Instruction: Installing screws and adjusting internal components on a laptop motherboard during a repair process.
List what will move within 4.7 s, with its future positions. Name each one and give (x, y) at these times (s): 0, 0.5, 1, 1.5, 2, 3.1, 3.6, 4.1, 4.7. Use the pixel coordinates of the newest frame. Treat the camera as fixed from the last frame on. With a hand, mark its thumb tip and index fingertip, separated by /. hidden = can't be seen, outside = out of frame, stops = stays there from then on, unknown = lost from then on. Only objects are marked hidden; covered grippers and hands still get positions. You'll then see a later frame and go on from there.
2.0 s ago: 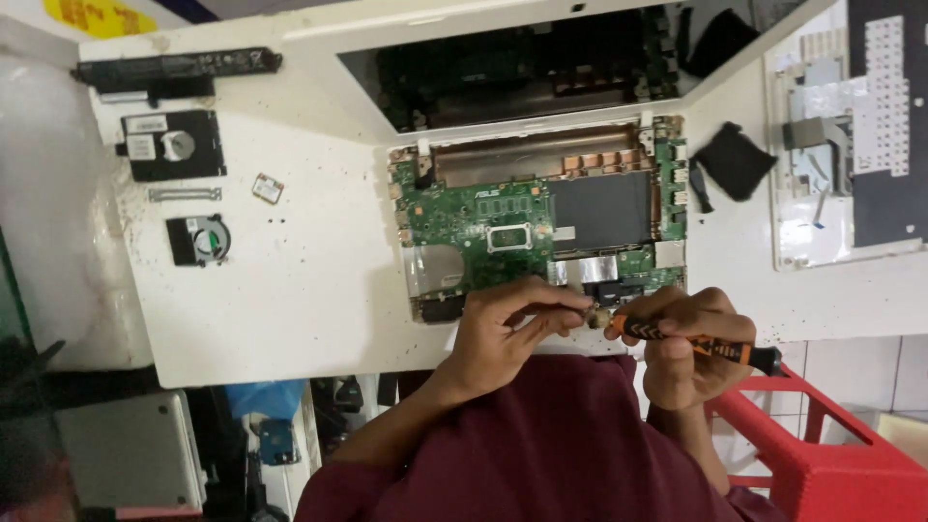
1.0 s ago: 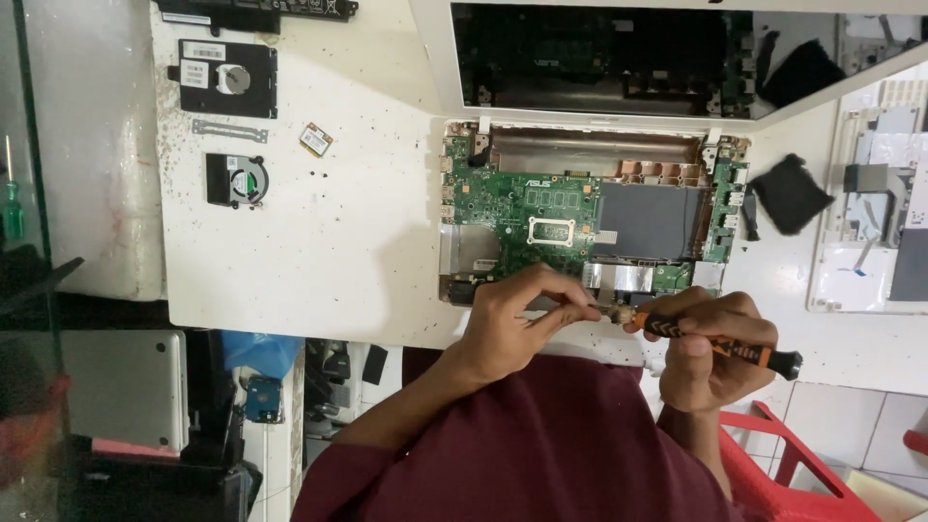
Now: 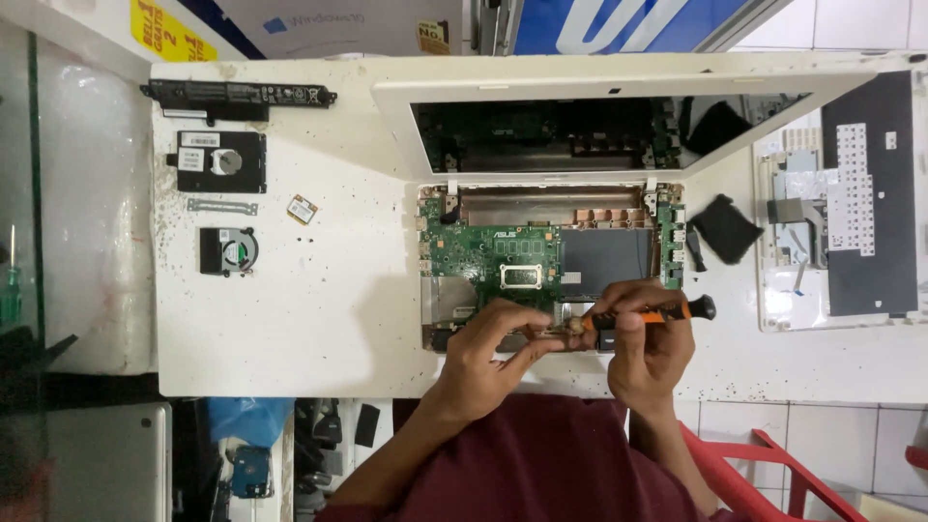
orange and black screwdriver: (635, 316) (613, 320) (543, 299) (453, 266) (426, 263) hidden hidden hidden hidden
left hand: (557, 335)/(551, 316) (528, 320)/(532, 314) (473, 312)/(476, 309) (395, 299)/(384, 281) (404, 286)/(393, 270) (409, 304)/(408, 286) (407, 308)/(426, 282) (395, 281)/(415, 266) (385, 298)/(409, 282)
right hand: (639, 313)/(627, 308) (592, 317)/(602, 311) (512, 313)/(608, 272) (432, 285)/(491, 230) (415, 280)/(447, 232) (416, 302)/(380, 304) (411, 290)/(407, 298) (389, 290)/(389, 298) (406, 321)/(396, 321)

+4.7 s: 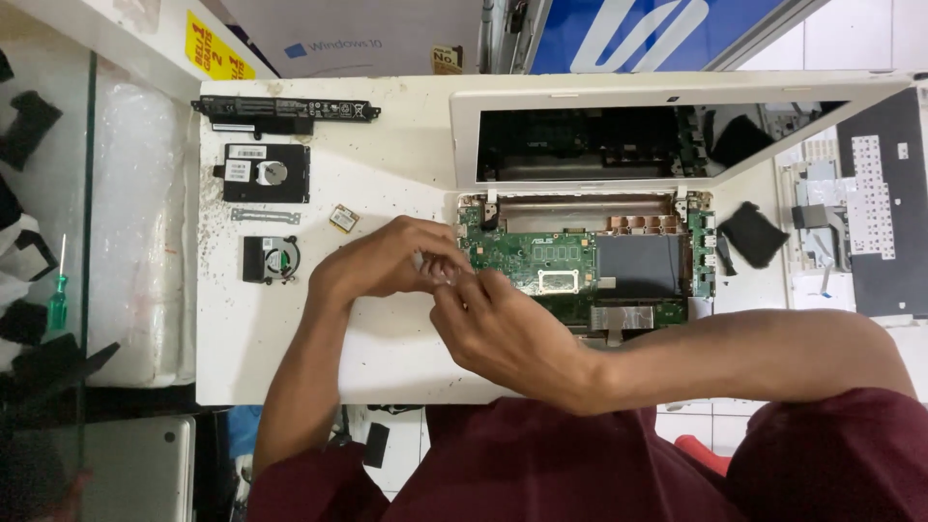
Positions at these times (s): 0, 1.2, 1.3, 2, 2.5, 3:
right hand: (475, 306)/(465, 307) (472, 293)/(462, 286) (478, 297)/(475, 294) (474, 300)/(461, 286) (475, 305)/(474, 294) (473, 303)/(478, 299)

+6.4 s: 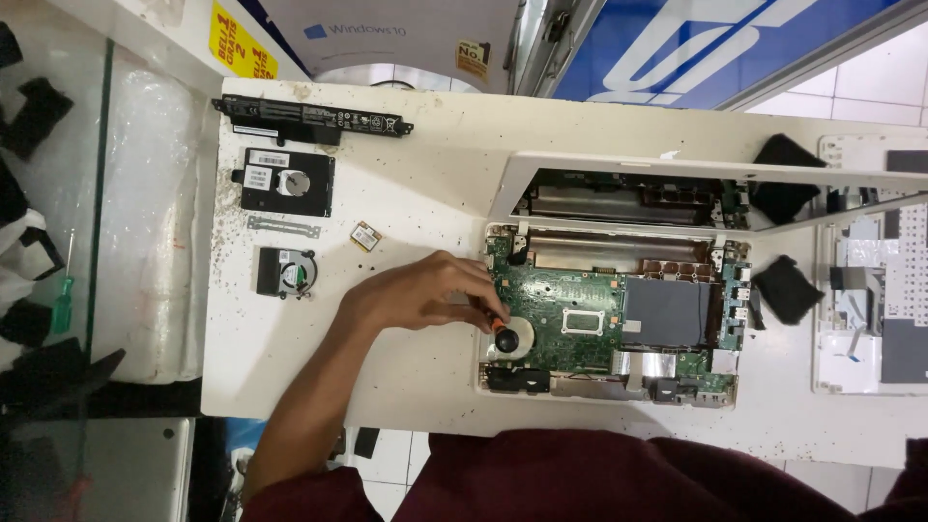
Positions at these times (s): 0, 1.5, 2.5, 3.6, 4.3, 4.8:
orange and black screwdriver: (502, 332) hidden outside (926, 482) (879, 465) (872, 462)
left hand: (491, 333)/(501, 326) (478, 337)/(496, 316) (639, 362)/(634, 346) (791, 422)/(788, 392) (746, 409)/(759, 391) (732, 401)/(742, 392)

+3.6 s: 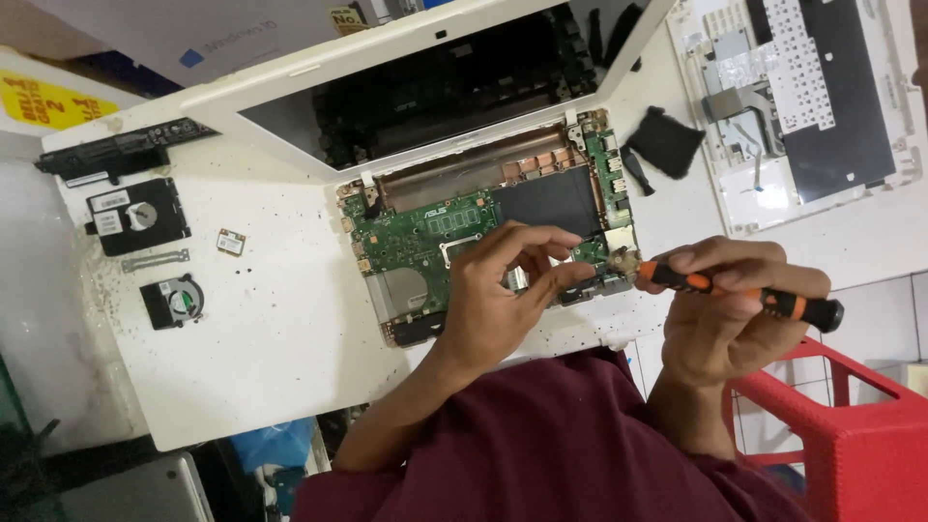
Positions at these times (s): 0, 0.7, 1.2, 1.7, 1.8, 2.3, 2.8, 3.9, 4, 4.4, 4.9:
orange and black screwdriver: (725, 289) (660, 287) (656, 287) (625, 286) (612, 281) (425, 240) (324, 221) hidden hidden hidden hidden
left hand: (588, 274)/(576, 245) (543, 277)/(539, 254) (529, 274)/(522, 261) (505, 273)/(501, 256) (497, 271)/(488, 257) (364, 270)/(326, 251) (344, 265)/(306, 250) (310, 251)/(314, 247) (308, 250)/(314, 249) (298, 259)/(306, 253) (285, 264)/(284, 262)
right hand: (754, 293)/(739, 275) (682, 291)/(675, 276) (687, 292)/(673, 279) (615, 292)/(634, 264) (596, 282)/(614, 260) (395, 256)/(408, 240) (309, 239)/(311, 231) (296, 266)/(290, 264) (314, 250)/(306, 261) (292, 248)/(304, 267) (296, 261)/(296, 278)

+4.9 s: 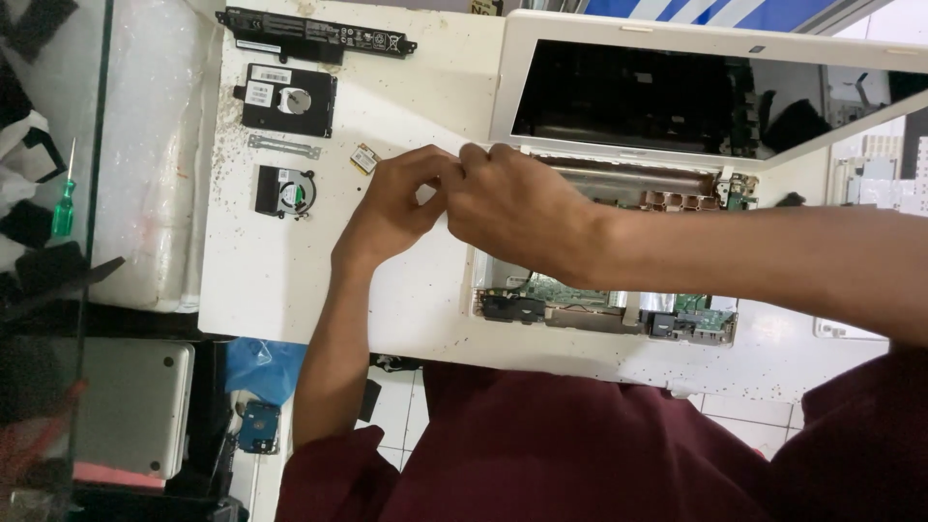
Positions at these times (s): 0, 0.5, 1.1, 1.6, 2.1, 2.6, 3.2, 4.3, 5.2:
left hand: (457, 188)/(465, 185) (456, 190)/(474, 195) (458, 186)/(473, 192) (460, 185)/(475, 184) (460, 185)/(477, 189) (450, 192)/(470, 189) (450, 192)/(465, 201) (475, 222)/(479, 193) (481, 216)/(482, 185)
right hand: (492, 187)/(486, 202) (501, 190)/(500, 201) (496, 201)/(501, 204) (502, 213)/(507, 212) (514, 218)/(509, 211) (502, 187)/(505, 202) (494, 191)/(493, 204) (512, 220)/(509, 218) (513, 214)/(521, 216)

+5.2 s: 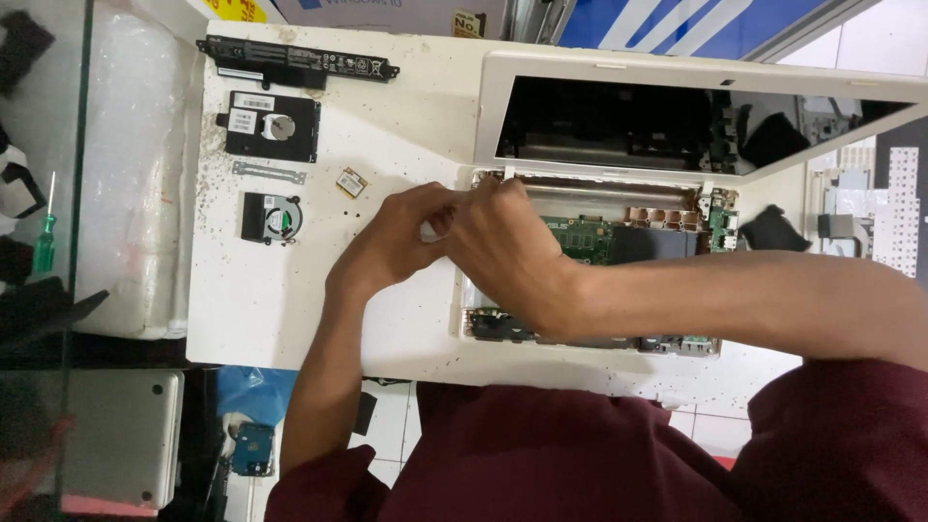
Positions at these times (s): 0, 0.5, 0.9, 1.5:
orange and black screwdriver: hidden (749, 220) (788, 264) (772, 272)
left hand: (471, 242)/(470, 211) (527, 249)/(519, 213) (558, 228)/(548, 218) (610, 243)/(596, 236)
right hand: (501, 241)/(510, 243) (757, 242)/(757, 243) (791, 271)/(784, 279) (777, 275)/(787, 284)

